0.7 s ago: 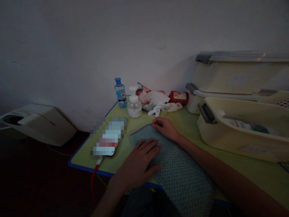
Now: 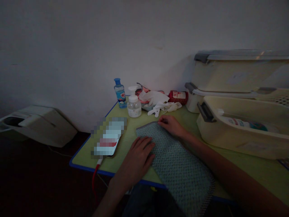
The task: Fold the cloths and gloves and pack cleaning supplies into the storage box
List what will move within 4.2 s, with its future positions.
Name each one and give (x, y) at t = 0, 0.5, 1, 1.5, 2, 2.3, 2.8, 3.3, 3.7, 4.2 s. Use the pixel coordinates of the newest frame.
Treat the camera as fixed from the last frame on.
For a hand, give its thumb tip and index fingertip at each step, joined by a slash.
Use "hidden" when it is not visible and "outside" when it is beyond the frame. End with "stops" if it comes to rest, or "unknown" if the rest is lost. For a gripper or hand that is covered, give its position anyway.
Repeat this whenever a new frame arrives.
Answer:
left hand: (152, 154)/(156, 145) (152, 153)/(154, 147) (145, 148)/(151, 147) (145, 139)/(149, 139) (137, 127)/(139, 129) (136, 128)/(140, 130) (138, 128)/(137, 130) (136, 127)/(136, 128) (135, 128)/(137, 127) (149, 131)/(154, 128)

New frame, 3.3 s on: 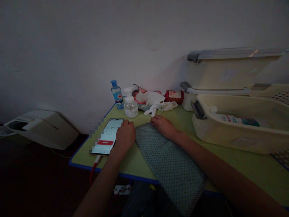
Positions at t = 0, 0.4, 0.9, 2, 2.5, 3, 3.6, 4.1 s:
gray-green textured cloth: (169, 165) (169, 165) (170, 165) (166, 155) (166, 152) (165, 153) (165, 153) (161, 154)
left hand: (132, 126)/(132, 128) (131, 127)/(134, 127) (144, 130)/(149, 127) (186, 162)/(184, 154) (199, 184)/(197, 160) (196, 212)/(200, 172) (175, 194)/(192, 179) (173, 207)/(187, 191)

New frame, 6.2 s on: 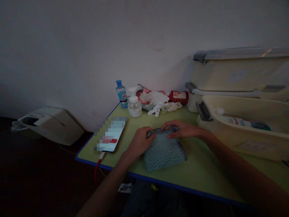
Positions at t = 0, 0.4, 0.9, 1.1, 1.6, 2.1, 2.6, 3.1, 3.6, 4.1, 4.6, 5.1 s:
left hand: (153, 134)/(153, 136) (148, 134)/(150, 134) (144, 130)/(147, 133) (143, 130)/(147, 132) (142, 131)/(146, 130) (141, 131)/(146, 131) (143, 129)/(146, 131) (143, 131)/(145, 132) (143, 131)/(146, 132) (142, 130)/(145, 132) (146, 131)/(148, 131) (166, 147)/(156, 131)
right hand: (167, 136)/(162, 132) (163, 133)/(163, 133) (161, 128)/(163, 131) (161, 127)/(163, 131) (162, 127)/(163, 131) (161, 128)/(163, 130) (161, 128)/(164, 131) (161, 128)/(164, 131) (162, 128)/(164, 131) (161, 129)/(163, 130) (162, 129)/(162, 126) (163, 128)/(160, 121)

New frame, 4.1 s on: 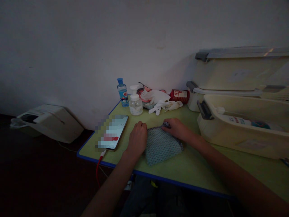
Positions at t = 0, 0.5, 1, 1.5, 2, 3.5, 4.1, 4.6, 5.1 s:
gray-green textured cloth: (162, 145) (163, 145) (164, 142) (161, 142) (161, 143) (159, 141) (158, 136) (159, 137) (161, 138)
left hand: (144, 128)/(146, 130) (148, 129)/(149, 129) (168, 145)/(157, 129) (165, 146)/(157, 127) (168, 150)/(158, 129) (168, 165)/(166, 147) (155, 150)/(160, 146) (154, 145)/(158, 144) (154, 142)/(157, 143)
right hand: (162, 127)/(164, 128) (163, 128)/(163, 124) (164, 126)/(161, 119) (157, 134)/(151, 127) (158, 136)/(154, 127) (179, 152)/(167, 151) (173, 140)/(169, 142) (175, 144)/(168, 143) (173, 141)/(169, 141)

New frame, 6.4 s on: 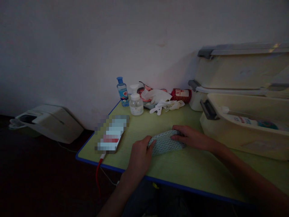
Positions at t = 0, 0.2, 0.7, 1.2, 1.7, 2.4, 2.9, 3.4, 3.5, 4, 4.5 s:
left hand: (153, 140)/(154, 145) (153, 140)/(153, 144) (156, 146)/(156, 149) (151, 139)/(149, 133) (150, 139)/(151, 133) (151, 140)/(156, 138) (156, 142)/(156, 137) (163, 146)/(167, 135) (162, 145)/(164, 134) (165, 150)/(163, 133) (163, 151)/(160, 134)
right hand: (170, 137)/(176, 138) (171, 137)/(178, 141) (175, 143)/(182, 145) (173, 137)/(176, 140) (174, 137)/(174, 139) (174, 135)/(173, 132) (175, 133)/(172, 126) (167, 141)/(156, 131) (166, 143)/(155, 132) (162, 144)/(159, 130) (163, 144)/(161, 127)

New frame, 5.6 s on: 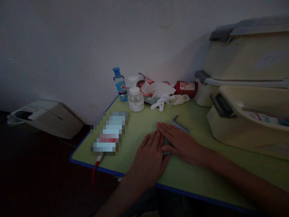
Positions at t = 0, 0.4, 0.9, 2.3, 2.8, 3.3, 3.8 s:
left hand: (169, 152)/(165, 133) (168, 153)/(165, 136) (167, 152)/(164, 135) (169, 160)/(169, 144) (165, 156)/(168, 142) (162, 149)/(166, 149) (161, 145)/(162, 142)
right hand: (159, 148)/(156, 127) (165, 139)/(161, 122) (170, 131)/(165, 124) (180, 155)/(167, 148) (174, 145)/(167, 144) (174, 147)/(170, 148) (169, 140)/(171, 143)

